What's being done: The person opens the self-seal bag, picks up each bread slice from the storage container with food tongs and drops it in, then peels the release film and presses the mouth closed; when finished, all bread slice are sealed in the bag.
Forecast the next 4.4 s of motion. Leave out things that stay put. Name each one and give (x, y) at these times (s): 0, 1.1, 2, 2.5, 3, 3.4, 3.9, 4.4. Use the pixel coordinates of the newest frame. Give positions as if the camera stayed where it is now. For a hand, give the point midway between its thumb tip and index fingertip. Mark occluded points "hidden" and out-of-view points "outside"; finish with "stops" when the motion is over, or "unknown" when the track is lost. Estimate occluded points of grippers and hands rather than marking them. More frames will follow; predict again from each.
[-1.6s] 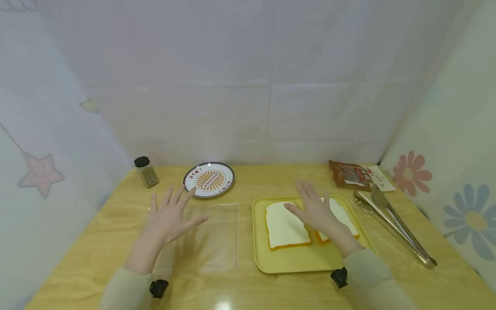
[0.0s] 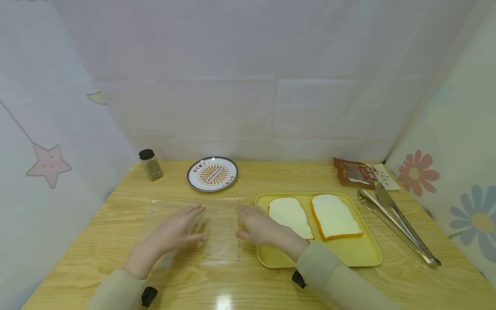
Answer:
left hand: (199, 222) (205, 231) (203, 231) (198, 231) (198, 228) (193, 224) (192, 215) (189, 211)
right hand: (230, 220) (225, 234) stops

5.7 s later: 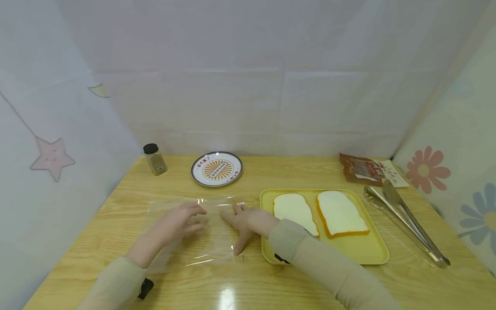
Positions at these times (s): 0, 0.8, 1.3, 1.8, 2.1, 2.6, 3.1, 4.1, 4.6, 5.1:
left hand: (199, 220) (199, 230) (198, 224) (197, 213) (197, 211) (192, 212) (191, 215) (191, 216) (192, 213) (190, 212)

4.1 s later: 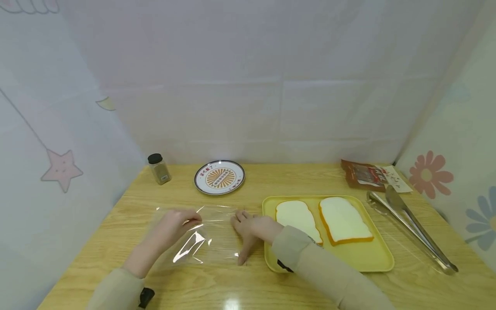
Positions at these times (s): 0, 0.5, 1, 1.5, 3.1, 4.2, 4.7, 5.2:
clear self-seal plastic bag: (198, 235) (203, 232) (202, 230) (201, 229) (203, 229) stops
metal food tongs: (411, 226) (411, 226) (411, 226) (411, 226) hidden (408, 259) (407, 267) (406, 276)
right hand: (228, 239) (255, 218) (351, 217) (403, 228) unknown

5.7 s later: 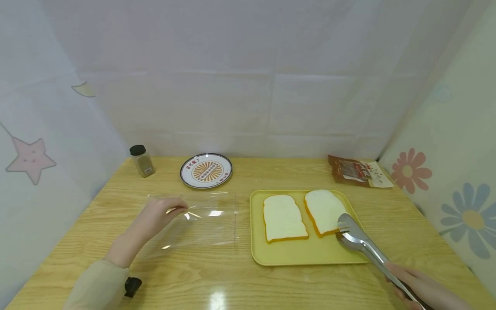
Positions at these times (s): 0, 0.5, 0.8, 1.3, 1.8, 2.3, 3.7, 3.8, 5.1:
metal food tongs: (380, 259) (368, 248) (365, 245) (364, 244) (364, 242) (367, 242) (300, 229) (296, 228) (282, 222)
white bread slice with orange crust: (329, 212) (329, 212) (329, 212) (329, 211) (329, 210) (327, 209) (251, 225) (248, 224) (235, 226)
right hand: (382, 276) (365, 260) (360, 255) (360, 254) (358, 251) (362, 249) (301, 236) (298, 235) (282, 227)

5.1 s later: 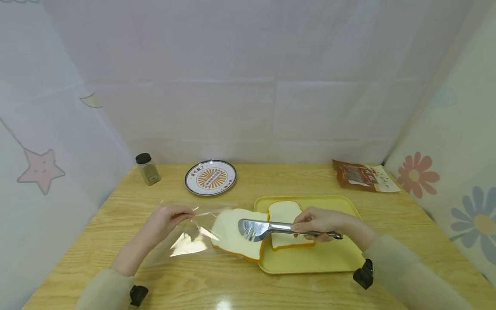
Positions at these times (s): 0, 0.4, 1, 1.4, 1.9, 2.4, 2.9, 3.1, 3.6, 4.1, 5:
metal food tongs: (288, 228) (275, 228) (253, 225) (242, 224) (234, 221) (230, 219) (229, 218) (229, 217) (232, 214) (237, 214) (258, 213)
white bread slice with orange crust: (240, 232) (229, 232) (210, 229) (199, 228) (194, 226) (191, 225) (190, 226) (192, 226) (196, 224) (198, 223) (201, 222)
right hand: (288, 233) (275, 233) (254, 230) (244, 228) (236, 226) (228, 223) (227, 222) (228, 222) (233, 219) (240, 219) (260, 218)

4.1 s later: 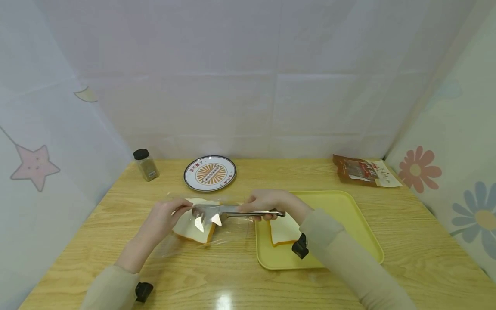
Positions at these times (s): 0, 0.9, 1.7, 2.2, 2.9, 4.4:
metal food tongs: (236, 211) (258, 210) (298, 216) (338, 234) (365, 254) (347, 266)
right hand: (240, 216) (260, 214) (299, 225) (342, 245) (371, 269) (354, 283)

